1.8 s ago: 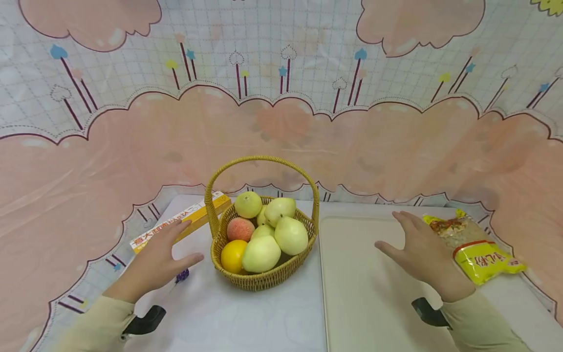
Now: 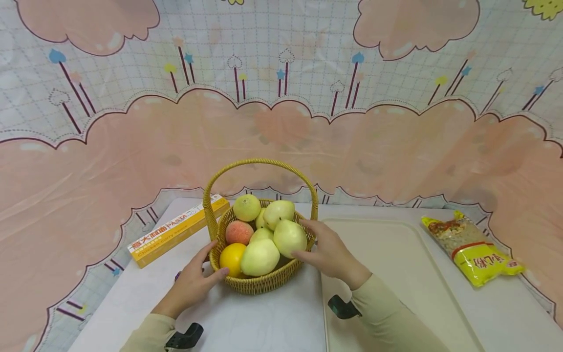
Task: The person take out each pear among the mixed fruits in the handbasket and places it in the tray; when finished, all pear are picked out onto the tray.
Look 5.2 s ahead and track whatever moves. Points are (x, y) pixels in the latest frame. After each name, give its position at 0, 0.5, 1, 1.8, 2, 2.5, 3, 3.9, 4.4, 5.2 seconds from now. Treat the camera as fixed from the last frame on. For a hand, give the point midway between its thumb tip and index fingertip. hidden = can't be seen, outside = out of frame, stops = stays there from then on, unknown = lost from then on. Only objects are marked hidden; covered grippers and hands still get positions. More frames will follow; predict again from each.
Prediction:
pale green pear: (289, 239) (289, 238) (290, 238) (301, 242) (304, 243) (329, 244) (335, 236) (332, 229) (331, 224) (331, 221)
right hand: (290, 236) (282, 230) (281, 230) (296, 238) (301, 241) (326, 242) (330, 233) (329, 225) (328, 221) (327, 218)

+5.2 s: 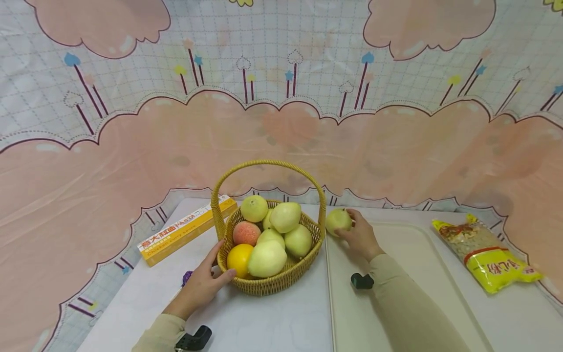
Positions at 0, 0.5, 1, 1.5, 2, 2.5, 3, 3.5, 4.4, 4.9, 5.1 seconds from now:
pale green pear: (267, 259) (267, 259) (267, 259) (267, 259) (267, 259) (267, 259) (267, 257) (275, 254) (293, 249) (312, 245) (324, 245)
right hand: (335, 219) (341, 222) (339, 230) (311, 239) (278, 247) (265, 251) (257, 252) (266, 251) (284, 248) (307, 244) (318, 244)

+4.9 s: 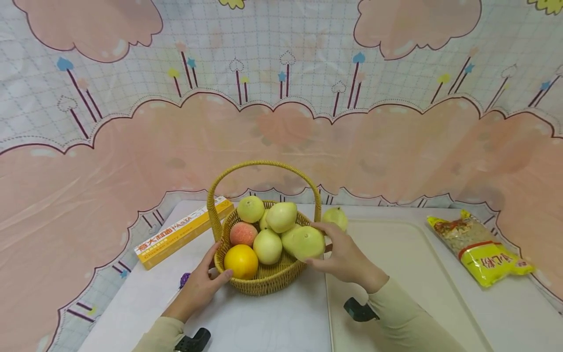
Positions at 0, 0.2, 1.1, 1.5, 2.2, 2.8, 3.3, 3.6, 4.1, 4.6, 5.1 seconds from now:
pale green pear: (308, 243) (320, 243) (357, 244) (363, 242) (375, 234) (382, 231) (384, 226) stops
right hand: (303, 243) (313, 242) (352, 244) (359, 241) (371, 231) (380, 227) (382, 221) (382, 220) (383, 218) (385, 217) (388, 214)

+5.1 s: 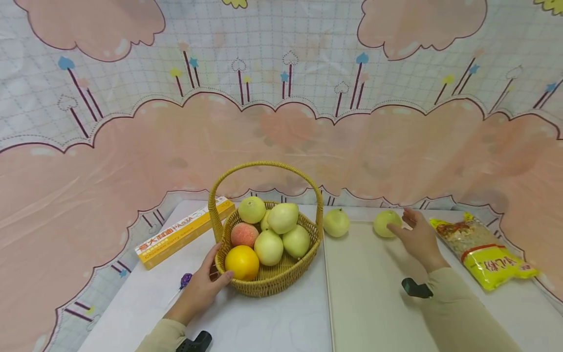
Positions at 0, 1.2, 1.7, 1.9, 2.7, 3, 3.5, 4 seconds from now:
right hand: (390, 215) (332, 224) (308, 232) (297, 232) (283, 216) (283, 211) (280, 209) (276, 212)

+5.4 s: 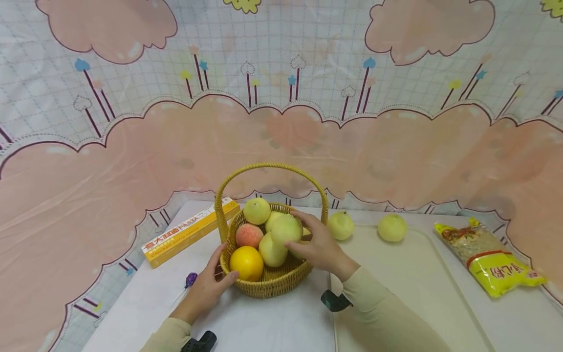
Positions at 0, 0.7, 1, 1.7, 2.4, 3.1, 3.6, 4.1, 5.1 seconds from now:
pale green pear: (287, 231) (314, 247) (327, 253) (343, 254) (345, 253) (343, 246) stops
right hand: (281, 227) (311, 245) (324, 249) (340, 251) (341, 249) (337, 243) (337, 243) (338, 240) (335, 235)

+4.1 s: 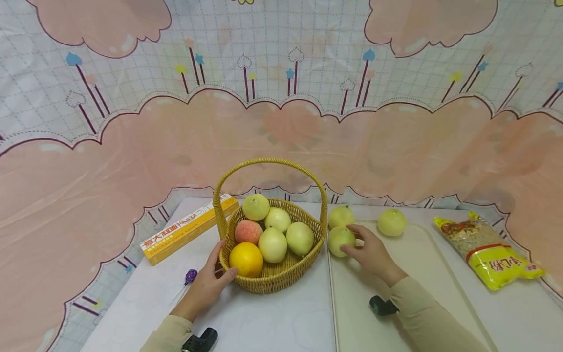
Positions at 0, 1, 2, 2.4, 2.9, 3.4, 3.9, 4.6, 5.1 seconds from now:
right hand: (338, 236) (335, 231) (276, 232) (265, 231) (263, 231) (264, 233) (264, 237) (263, 241) (262, 243)

